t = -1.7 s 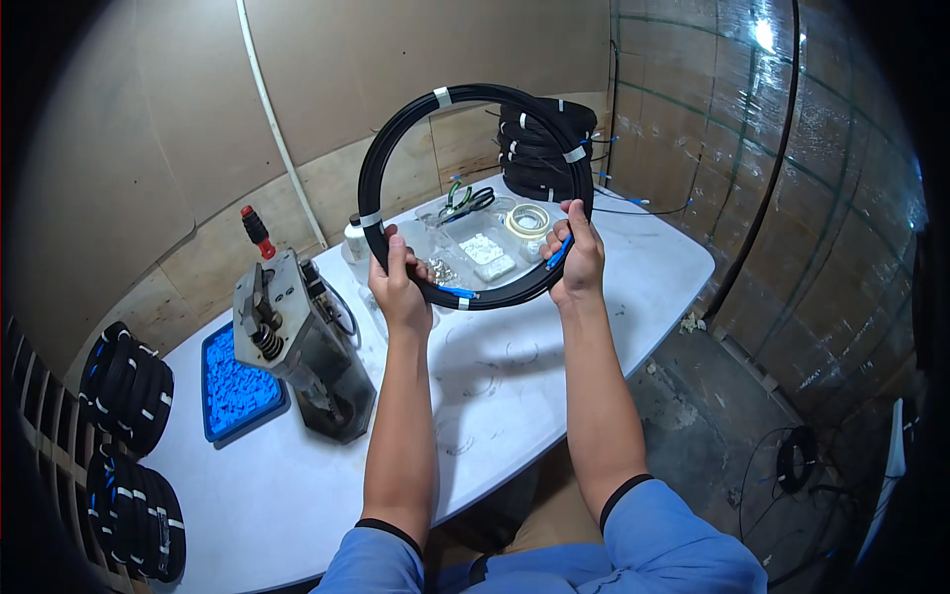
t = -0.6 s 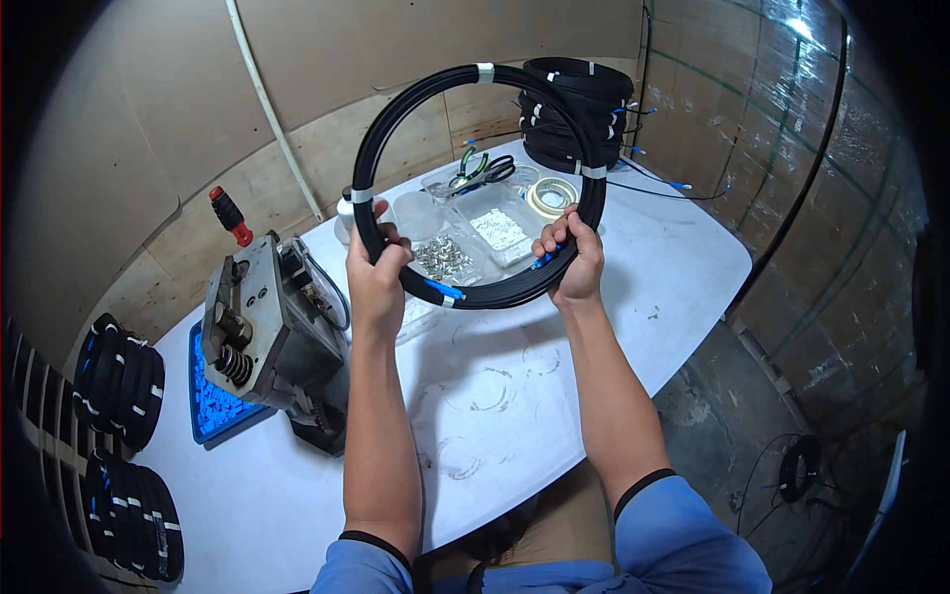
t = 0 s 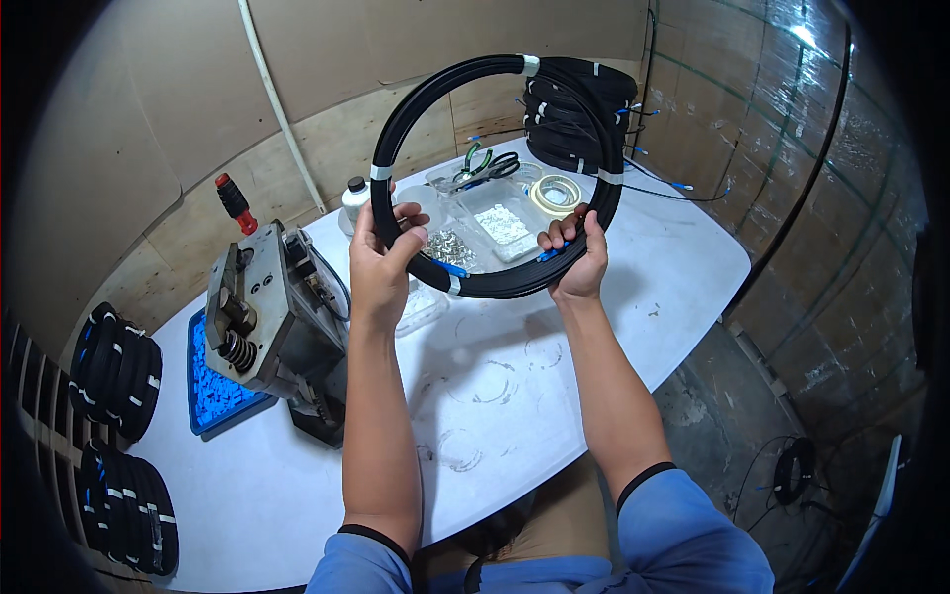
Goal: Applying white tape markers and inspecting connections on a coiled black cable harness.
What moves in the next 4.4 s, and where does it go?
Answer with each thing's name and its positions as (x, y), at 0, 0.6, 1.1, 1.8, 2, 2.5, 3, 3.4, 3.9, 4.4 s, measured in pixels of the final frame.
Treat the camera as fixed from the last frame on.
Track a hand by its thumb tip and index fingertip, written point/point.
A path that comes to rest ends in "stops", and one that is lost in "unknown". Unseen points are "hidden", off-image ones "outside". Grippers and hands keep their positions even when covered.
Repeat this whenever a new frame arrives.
coiled black cable harness with white tape bands and blue connectors: (497, 177) (469, 176) (462, 238) (500, 181) (490, 181) (489, 197) (490, 194) (490, 195) (489, 195) (502, 177)
left hand: (421, 231)/(395, 188) (385, 219)/(381, 225) (381, 223)/(378, 233) (432, 217)/(427, 218) (418, 216)/(410, 223) (417, 222)/(411, 227) (406, 217)/(404, 222) (402, 217)/(403, 223) (401, 221)/(402, 224) (417, 215)/(404, 192)
right hand: (594, 212)/(577, 212) (588, 216)/(549, 208) (570, 211)/(543, 217) (583, 223)/(583, 219) (580, 223)/(579, 221) (585, 209)/(577, 196) (586, 216)/(582, 201) (587, 217)/(582, 202) (587, 217)/(580, 202) (598, 216)/(591, 205)

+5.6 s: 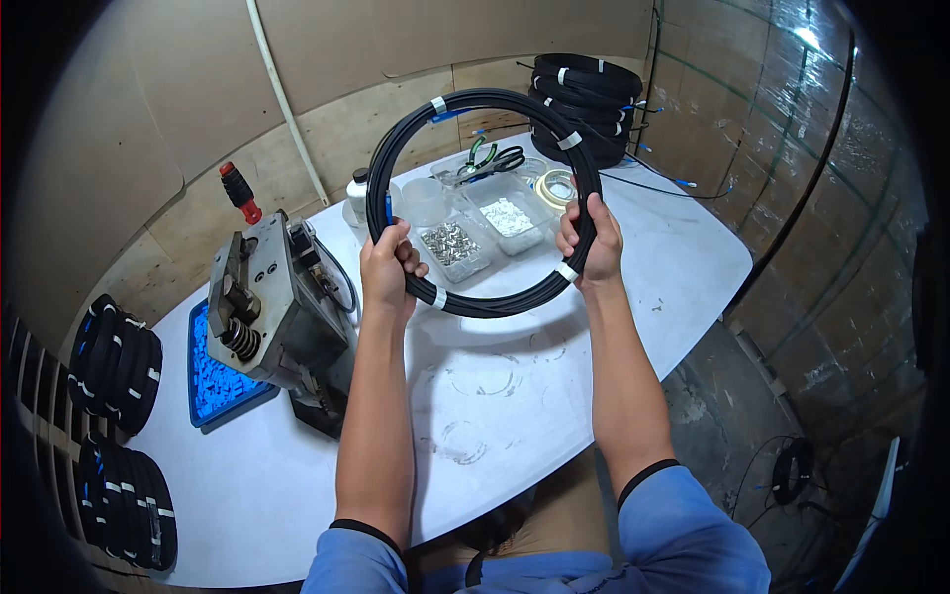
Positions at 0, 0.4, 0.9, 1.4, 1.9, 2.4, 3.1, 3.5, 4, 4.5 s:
coiled black cable harness with white tape bands and blue connectors: (484, 202) (475, 205) (471, 208) (480, 169) (466, 185) (474, 211) (476, 213) stops
left hand: (401, 222)/(401, 225) (398, 217)/(391, 235) (386, 211)/(386, 230) (413, 212)/(409, 211) (396, 232)/(385, 227) (392, 227)/(386, 226) (396, 223)/(391, 226) stops
right hand: (602, 192)/(572, 183) (574, 201)/(563, 188) (559, 212)/(556, 191) (558, 221)/(567, 198) (614, 200)/(563, 184) (580, 205)/(563, 190) (581, 202)/(563, 191) (583, 201)/(564, 192) (585, 203)/(569, 190) (590, 203)/(572, 192)

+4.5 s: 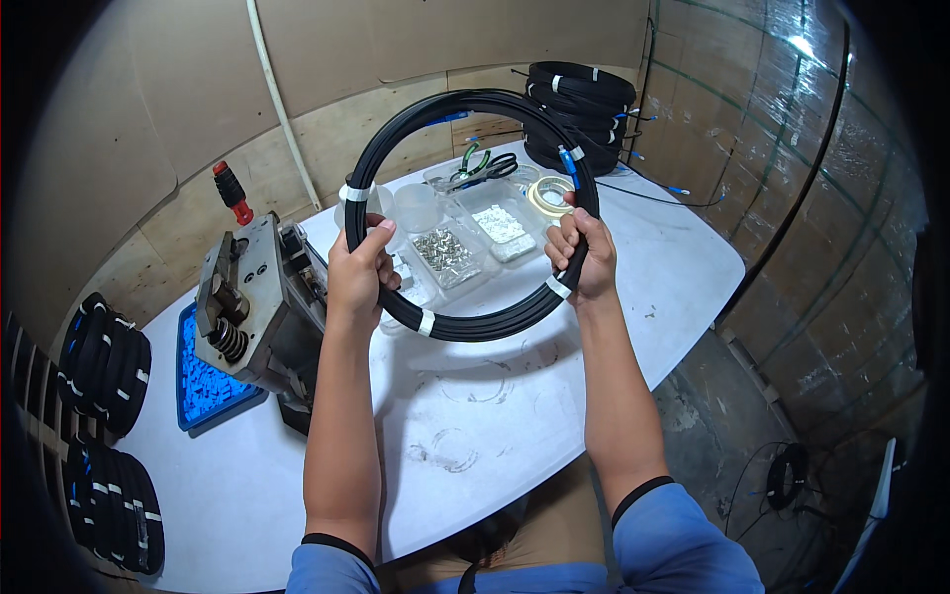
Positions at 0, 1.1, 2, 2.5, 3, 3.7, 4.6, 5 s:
coiled black cable harness with white tape bands and blue connectors: (472, 214) (468, 220) (485, 164) (450, 184) (466, 216) stops
right hand: (582, 209)/(563, 198) (557, 213)/(554, 208) (575, 218)/(578, 210) (606, 201)/(555, 195) (604, 200)/(568, 222) (602, 199)/(568, 218) (606, 201)/(568, 201) (609, 199)/(568, 202)

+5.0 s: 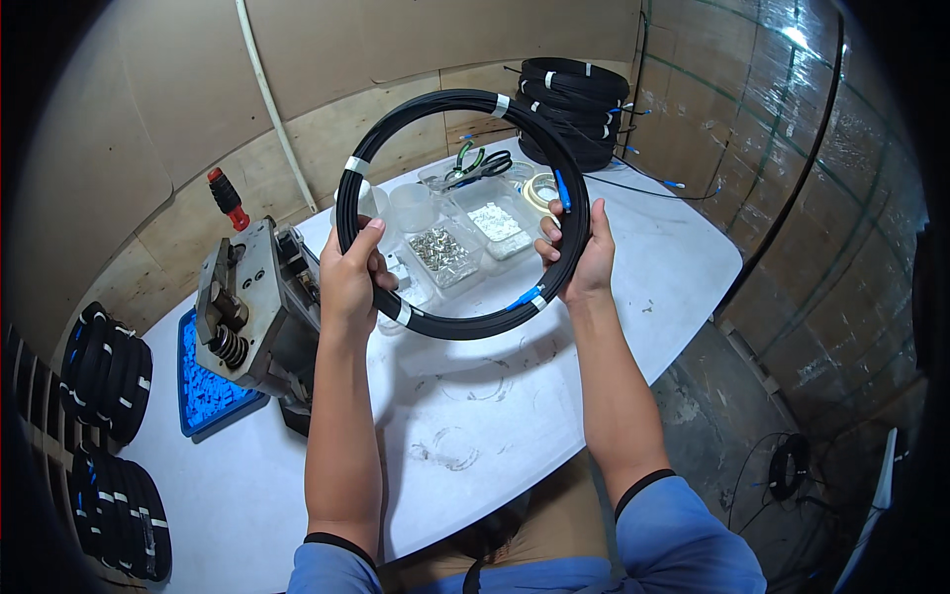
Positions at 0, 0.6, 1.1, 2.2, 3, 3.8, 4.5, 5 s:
coiled black cable harness with white tape bands and blue connectors: (463, 214) (458, 213) (461, 213) (461, 211) (443, 221) (492, 161) (457, 196) (457, 196)
left hand: (378, 220)/(372, 230) (371, 216)/(368, 224) (374, 217)/(370, 224) (373, 215)/(370, 222) (353, 219)/(354, 222) (383, 268)/(416, 233) (321, 211)/(354, 229) (320, 211)/(357, 226)
right hand: (604, 196)/(563, 200) (602, 200)/(556, 201) (605, 200)/(564, 201) (607, 204)/(567, 202) (529, 220)/(528, 209) (568, 216)/(556, 211) (548, 214)/(542, 204) (556, 223)/(553, 213)

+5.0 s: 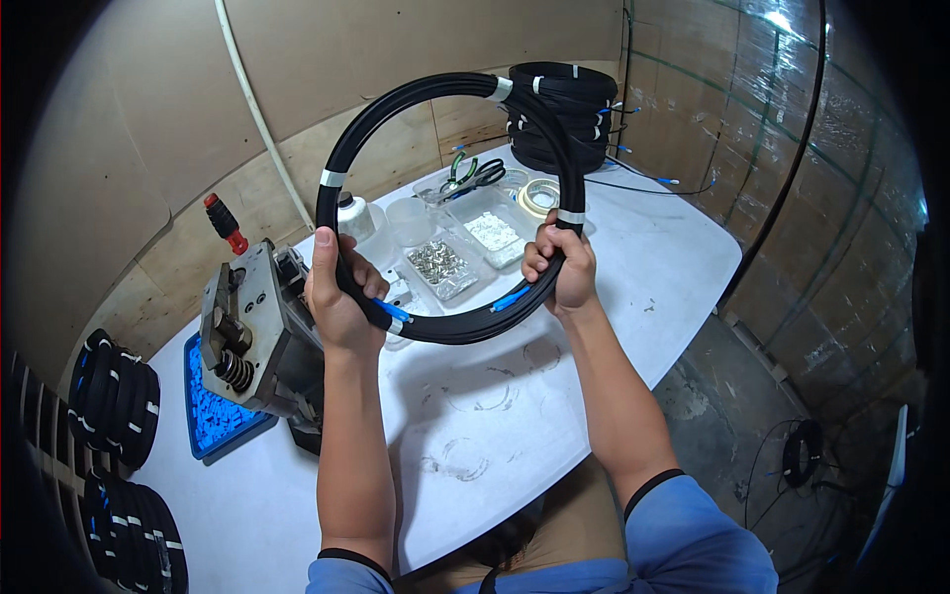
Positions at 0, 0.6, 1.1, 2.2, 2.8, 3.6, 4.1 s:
coiled black cable harness with white tape bands and blue connectors: (450, 208) (455, 205) (449, 212) (451, 210) (437, 175) (460, 201) (453, 207)
left hand: (315, 232)/(353, 244) (322, 228)/(360, 244) (321, 227)/(359, 244) (312, 237)/(360, 238) (402, 275)/(384, 268) (389, 259)/(379, 261) (380, 260)/(370, 267)
right hand: (550, 228)/(547, 218) (552, 221)/(551, 215) (540, 229)/(547, 226) (549, 225)/(551, 218) (530, 237)/(525, 230) (565, 206)/(555, 203) (550, 216)/(547, 215)

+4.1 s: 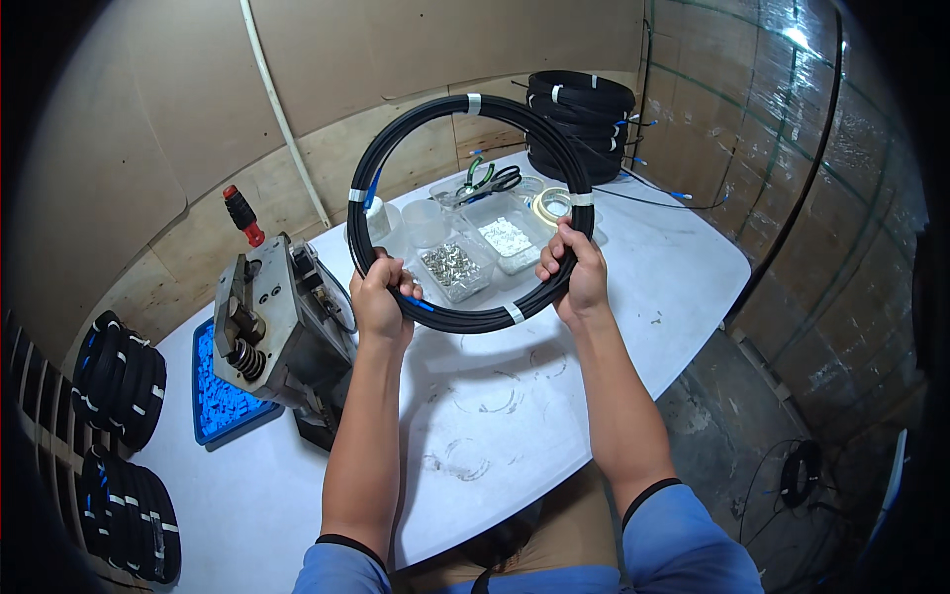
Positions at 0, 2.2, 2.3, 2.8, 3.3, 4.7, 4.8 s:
coiled black cable harness with white tape bands and blue connectors: (471, 212) (475, 203) (488, 187) (449, 167) (466, 208) (479, 195) (464, 192)
left hand: (396, 261)/(386, 267) (364, 241)/(371, 233) (353, 260)/(367, 238) (405, 255)/(396, 254) (397, 259)/(390, 260) (418, 255)/(402, 255) (403, 261)/(386, 253)
right hand: (565, 227)/(562, 225) (562, 242)/(570, 241) (565, 243)/(572, 244) (532, 254)/(533, 231) (551, 236)/(555, 230) (555, 251)/(566, 237) (552, 246)/(553, 234)

